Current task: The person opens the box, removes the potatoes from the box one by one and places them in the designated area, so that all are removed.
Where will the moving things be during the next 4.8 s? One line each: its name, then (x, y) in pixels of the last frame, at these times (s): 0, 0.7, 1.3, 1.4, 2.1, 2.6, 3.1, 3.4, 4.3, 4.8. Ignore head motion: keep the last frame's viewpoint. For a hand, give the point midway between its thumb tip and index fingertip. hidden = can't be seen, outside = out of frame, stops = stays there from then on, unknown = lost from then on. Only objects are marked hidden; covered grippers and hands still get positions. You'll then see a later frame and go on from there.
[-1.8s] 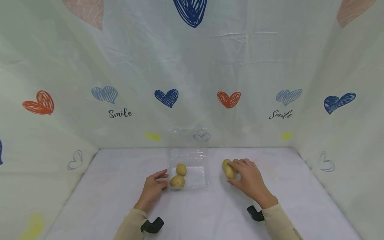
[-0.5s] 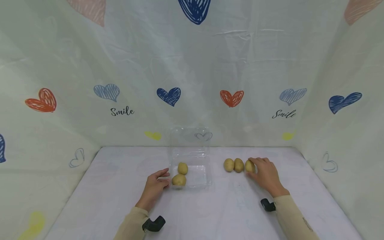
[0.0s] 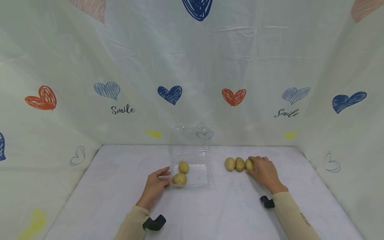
right hand: (248, 166) (248, 166) (230, 167) (226, 167) (206, 169) (197, 171) (190, 172) (188, 172) (184, 171) (182, 171)

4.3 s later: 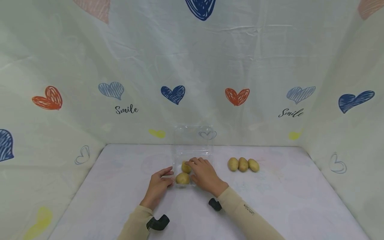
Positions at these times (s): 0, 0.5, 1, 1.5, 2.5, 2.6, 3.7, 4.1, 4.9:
small yellow potato: (187, 167) (187, 167) (187, 167) (187, 168) (192, 170) (194, 170) (194, 171) (196, 172) (214, 165)
right hand: (187, 171) (185, 171) (185, 173) (185, 172) (191, 175) (191, 175) (190, 175) (191, 174) (210, 167)

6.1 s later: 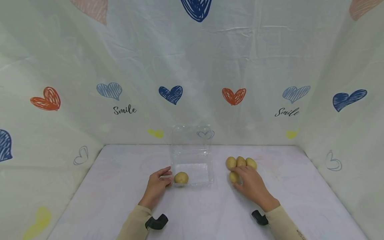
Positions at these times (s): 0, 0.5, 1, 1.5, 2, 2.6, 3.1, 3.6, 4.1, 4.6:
right hand: (233, 179) (233, 179) (233, 179) (231, 179) (213, 179) (191, 178) (182, 177) (178, 177) stops

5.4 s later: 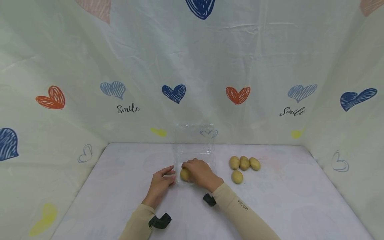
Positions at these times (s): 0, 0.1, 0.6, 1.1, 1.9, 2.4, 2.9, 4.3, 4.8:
plump yellow potato: (187, 175) (187, 174) (189, 171) (198, 170) (215, 169) (228, 170) (243, 172) (249, 176) (249, 175)
right hand: (183, 176) (184, 177) (186, 175) (195, 173) (213, 171) (226, 173) (241, 174) (249, 178) (249, 177)

